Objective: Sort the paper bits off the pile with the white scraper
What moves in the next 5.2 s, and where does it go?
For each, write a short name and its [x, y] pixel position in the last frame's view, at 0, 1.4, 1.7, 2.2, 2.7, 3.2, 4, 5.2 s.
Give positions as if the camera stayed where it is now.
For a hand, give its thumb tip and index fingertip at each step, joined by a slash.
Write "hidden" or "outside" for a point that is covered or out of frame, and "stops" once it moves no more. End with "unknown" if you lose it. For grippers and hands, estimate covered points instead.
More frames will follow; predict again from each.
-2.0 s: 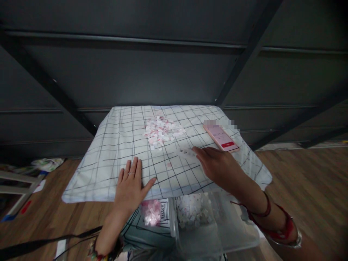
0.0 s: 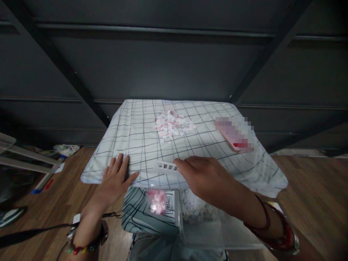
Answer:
white slotted plastic scraper: [167, 168] [182, 134] [181, 136] [175, 137] [175, 135] [177, 135] [185, 143] [196, 159]
small white paper bit: hidden hidden [166, 144] [166, 144] [166, 144] [166, 144] [166, 144] [186, 172]
left hand: [135, 172]/[127, 157] [160, 158]/[151, 146] stops
right hand: [186, 171]/[178, 172] [199, 134]/[194, 137] [196, 135]/[192, 137] [192, 133]/[186, 137] [192, 132]/[188, 136] [194, 133]/[188, 136] [197, 137]/[192, 141] [210, 154]/[203, 157]

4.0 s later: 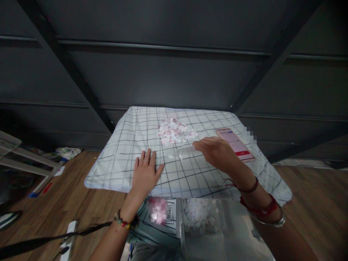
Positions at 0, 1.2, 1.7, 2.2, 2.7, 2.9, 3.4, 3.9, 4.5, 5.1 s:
white slotted plastic scraper: [188, 151] [199, 168] [211, 192] [211, 162] [226, 199] [232, 184] [187, 133] [179, 134] [185, 138] [188, 136]
small white paper bit: [171, 157] [190, 180] hidden hidden hidden hidden hidden hidden hidden hidden
left hand: [162, 165]/[154, 153] [162, 165]/[155, 153] [172, 179]/[166, 162] [172, 172]/[166, 156] [190, 181]/[185, 164] [186, 178]/[181, 161] [166, 162]/[159, 150] [166, 161]/[159, 149] [166, 161]/[159, 149] [160, 144]/[150, 136]
right hand: [200, 145]/[195, 149] [212, 162]/[206, 165] [223, 181]/[217, 185] [231, 162]/[224, 164] [254, 201]/[243, 203] [257, 185]/[245, 184] [199, 129]/[192, 130] [191, 130]/[181, 129] [198, 133]/[189, 133] [200, 132]/[192, 132]

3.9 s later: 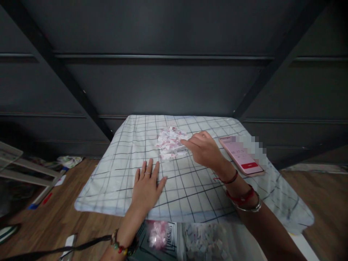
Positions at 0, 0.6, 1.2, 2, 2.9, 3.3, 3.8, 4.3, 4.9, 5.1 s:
white slotted plastic scraper: [178, 149] [184, 154] [188, 152] [194, 161] [195, 160] [194, 159] [194, 155] [193, 164] [191, 160] [190, 161]
left hand: [165, 177]/[158, 163] [165, 177]/[158, 163] [158, 159]/[147, 148] [159, 153]/[153, 143] stops
right hand: [191, 145]/[180, 143] [199, 148]/[189, 148] [201, 147]/[193, 147] [204, 151]/[205, 157] [204, 151]/[206, 157] [204, 149]/[207, 155] [205, 147]/[206, 153] [202, 152]/[204, 159] stops

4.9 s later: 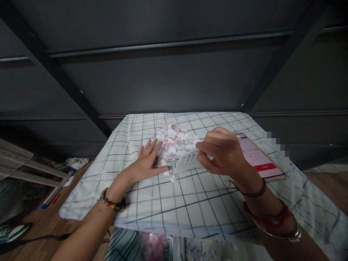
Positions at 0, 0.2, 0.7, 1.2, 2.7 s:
left hand: [168, 169]/[162, 142] [173, 179]/[166, 144] [172, 180]/[167, 146] [172, 181]/[167, 146] [168, 166]/[160, 140]
right hand: [200, 150]/[202, 157] [198, 150]/[201, 157] [198, 153]/[201, 160] [194, 156]/[197, 162] [202, 149]/[203, 155]

